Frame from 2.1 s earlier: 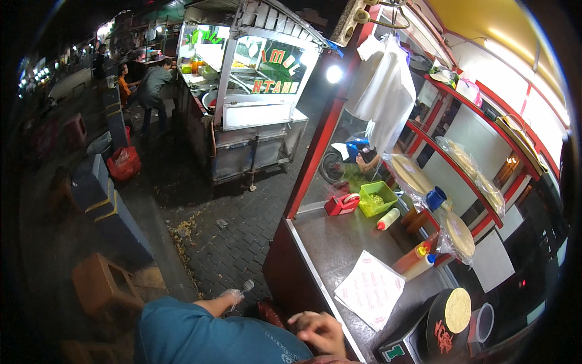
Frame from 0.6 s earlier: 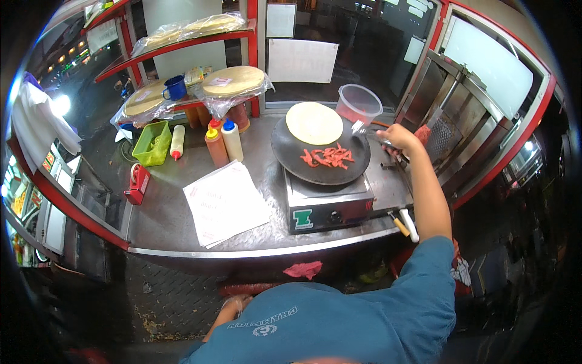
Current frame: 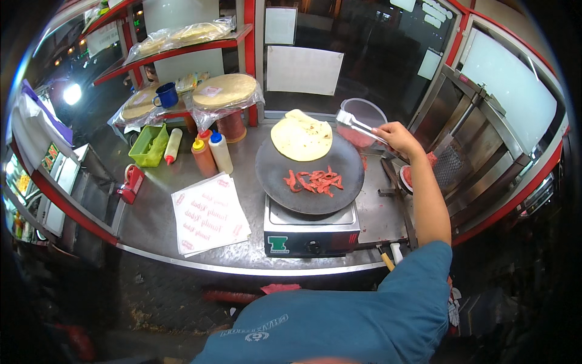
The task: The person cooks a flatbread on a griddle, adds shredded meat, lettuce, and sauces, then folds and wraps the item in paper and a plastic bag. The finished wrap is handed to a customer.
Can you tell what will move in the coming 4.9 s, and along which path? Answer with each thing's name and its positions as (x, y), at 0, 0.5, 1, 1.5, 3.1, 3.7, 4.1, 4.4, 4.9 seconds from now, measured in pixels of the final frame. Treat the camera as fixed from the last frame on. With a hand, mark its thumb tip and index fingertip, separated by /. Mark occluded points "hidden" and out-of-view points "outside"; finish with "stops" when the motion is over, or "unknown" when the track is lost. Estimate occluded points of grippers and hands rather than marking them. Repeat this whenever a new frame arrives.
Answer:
metal tongs: (360, 126) (355, 141) (327, 173) (394, 169) (342, 172) (353, 196) (329, 183) (328, 179) (312, 173)
round toasted flatbread: (301, 136) (317, 137) (303, 134) stops
portion of red meat strips: (314, 181) (314, 181) (311, 184) (313, 183) (317, 182) (324, 179) (324, 175) (322, 178) (319, 173)
left hand: (227, 323)/(224, 318) (222, 311)/(223, 304) (224, 322)/(225, 319) (228, 315)/(229, 315) (223, 303)/(225, 301) (224, 314)/(225, 310) (213, 305)/(214, 302) (220, 296)/(221, 296) (220, 316)/(221, 314)
right hand: (368, 132)/(371, 140) (360, 137)/(363, 145) (346, 172)/(353, 176) (378, 196)/(374, 183) (351, 174)/(351, 186) (358, 208)/(366, 195) (343, 195)/(347, 197) (334, 190)/(344, 186) (323, 179)/(328, 185)

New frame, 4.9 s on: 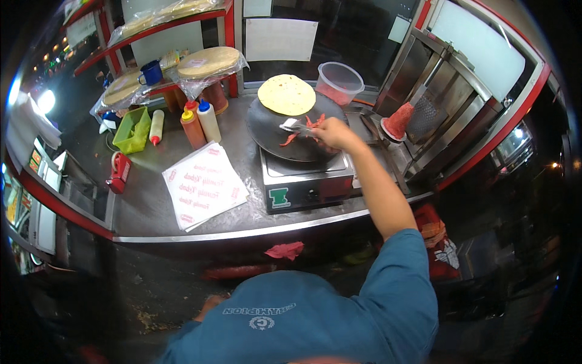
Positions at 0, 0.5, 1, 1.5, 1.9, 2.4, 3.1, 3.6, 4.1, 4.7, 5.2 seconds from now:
metal tongs: (300, 128) (383, 150) (389, 181) (393, 171) (370, 110) (365, 141) (350, 110) (299, 66) (340, 105) (343, 99) (331, 125)
long wooden spatula: (374, 131) (374, 131) (379, 165) (305, 144) (279, 160) (285, 164) (244, 164) (232, 155) (245, 149) (219, 177) (248, 171)
round toasted flatbread: (286, 95) (286, 95) (286, 95) (286, 95) (286, 95) (286, 95) (286, 95) (292, 74) (287, 98) stops
left hand: (227, 296)/(228, 294) (234, 288)/(233, 287) (340, 198)/(348, 203) (289, 197)/(281, 178) (261, 206)/(260, 185) (266, 205)/(263, 183) (227, 191)/(230, 174) (221, 187)/(221, 174) (241, 168)/(239, 159) (210, 229)/(211, 213) (237, 203)/(237, 189)
right hand: (311, 132)/(316, 139) (382, 162)/(393, 158) (365, 200)/(373, 201) (393, 194)/(387, 186) (380, 133)/(376, 125) (373, 162)/(364, 156) (358, 122)/(355, 128) (309, 78)/(313, 78) (349, 104)/(351, 110) (350, 103)/(356, 101) (345, 125)/(353, 137)

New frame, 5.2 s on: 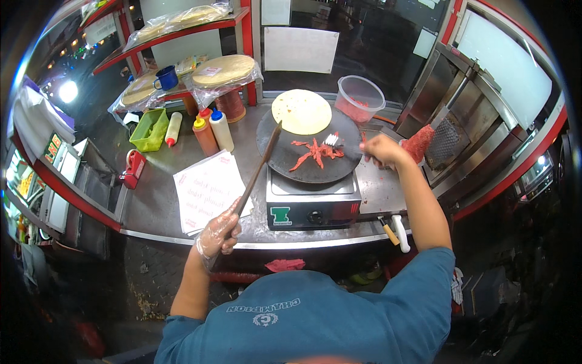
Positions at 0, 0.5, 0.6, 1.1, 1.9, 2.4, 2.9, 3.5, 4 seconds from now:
metal tongs: (345, 144) (335, 131) (342, 128) (346, 154) (371, 180) (370, 192) (370, 178) (319, 151) (362, 133)
long wooden spatula: (250, 187) (266, 182) (251, 188) (273, 177) (286, 172) (269, 177) (263, 175) (243, 176) (243, 173)
left hand: (236, 217)/(240, 202) (250, 214)/(255, 199) (233, 220)/(240, 205) (255, 210)/(259, 192) (259, 207)/(261, 189) (236, 214)/(239, 191) (231, 208)/(237, 186) (212, 198)/(227, 191) (224, 197)/(230, 185)
right hand: (360, 145)/(367, 159) (352, 136)/(355, 135) (361, 142)/(362, 132) (357, 168)/(362, 157) (374, 203)/(375, 198) (371, 214)/(375, 206) (373, 205)/(374, 196) (334, 164)/(338, 151) (371, 134)/(374, 143)

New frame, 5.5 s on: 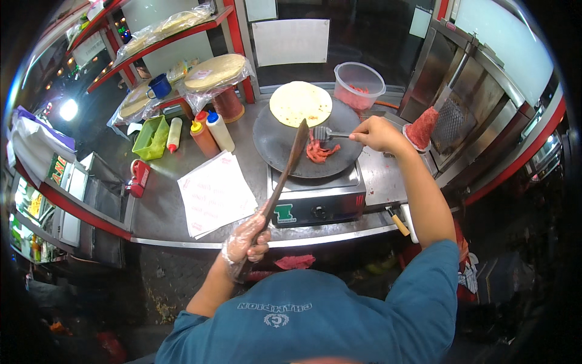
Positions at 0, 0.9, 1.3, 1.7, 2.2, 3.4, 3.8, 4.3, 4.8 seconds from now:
metal tongs: (333, 135) (360, 141) (352, 139) (374, 122) (372, 133) (374, 166) (375, 164) (376, 164) (379, 145)
long wooden spatula: (279, 189) (255, 183) (255, 194) (273, 198) (293, 171) (285, 179) (282, 170) (291, 178) (278, 182)
left hand: (261, 218)/(269, 205) (241, 204)/(251, 189) (236, 222)/(247, 209) (253, 232)/(261, 218) (280, 218)/(276, 196) (268, 221)/(266, 198) (259, 212)/(261, 188) (266, 217)/(265, 194) (250, 225)/(249, 204)
right hand: (353, 135)/(363, 141) (360, 155)/(368, 154) (357, 153)/(368, 151) (375, 133)/(379, 126) (382, 151)/(386, 141) (384, 188)/(383, 182) (383, 189)/(384, 181) (383, 190)/(385, 180) (387, 171)/(387, 164)

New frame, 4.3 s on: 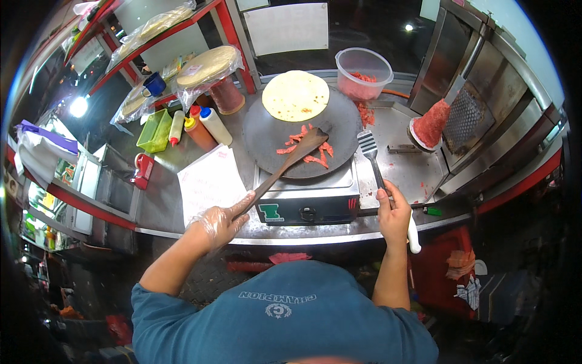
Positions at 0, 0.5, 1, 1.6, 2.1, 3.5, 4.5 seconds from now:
metal tongs: (374, 162) (377, 141) (308, 62) (332, 93) (318, 111) (344, 97) (327, 135)
long wooden spatula: (276, 177) (262, 181) (229, 180) (228, 159) (240, 164) (255, 167) (283, 195)
round toasted flatbread: (296, 96) (296, 96) (290, 75) (294, 92) (301, 103) stops
left hand: (247, 218)/(249, 193) (231, 225)/(233, 203) (212, 233)/(219, 210) (213, 192)/(221, 175) (227, 193)/(234, 178) (229, 201)/(234, 177) (267, 238)/(270, 218)
right hand: (379, 191)/(383, 180) (384, 171)/(386, 162) (325, 70)/(329, 63) (341, 108)/(346, 104) (332, 123)/(335, 114) (355, 118)/(358, 108) (353, 134)/(361, 140)

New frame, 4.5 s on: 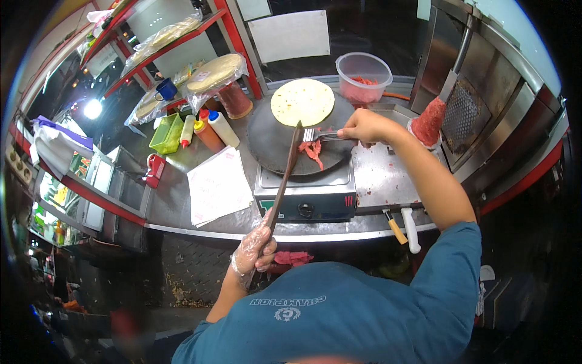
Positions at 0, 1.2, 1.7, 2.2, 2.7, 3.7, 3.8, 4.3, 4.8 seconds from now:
metal tongs: (323, 135) (338, 97) (359, 98) (321, 111) (314, 165) (364, 108) (342, 125) (311, 59) (310, 125)
long wooden spatula: (281, 191) (259, 166) (221, 186) (246, 148) (254, 180) (255, 180) (239, 180) (194, 189) (216, 176)
round toasted flatbread: (302, 102) (302, 102) (303, 107) (283, 98) (286, 112) (286, 112) (286, 112) (278, 86) (287, 110)
portion of red meat strips: (311, 150) (306, 148) (306, 148) (306, 148) (305, 142) (370, 121) stops
left hand: (264, 230)/(269, 214) (249, 193)/(254, 179) (209, 221)/(217, 206) (234, 163)/(245, 154) (236, 211)/(246, 197) (230, 220)/(235, 203) (217, 228)/(224, 209) (185, 235)/(189, 216) (196, 218)/(206, 199)
right hand: (348, 132)/(357, 138) (350, 101)/(356, 109) (364, 97)/(369, 107) (334, 115)/(340, 114) (330, 179)/(335, 170) (381, 137)/(389, 122) (365, 143)/(365, 125) (326, 73)/(332, 65) (326, 142)/(334, 132)

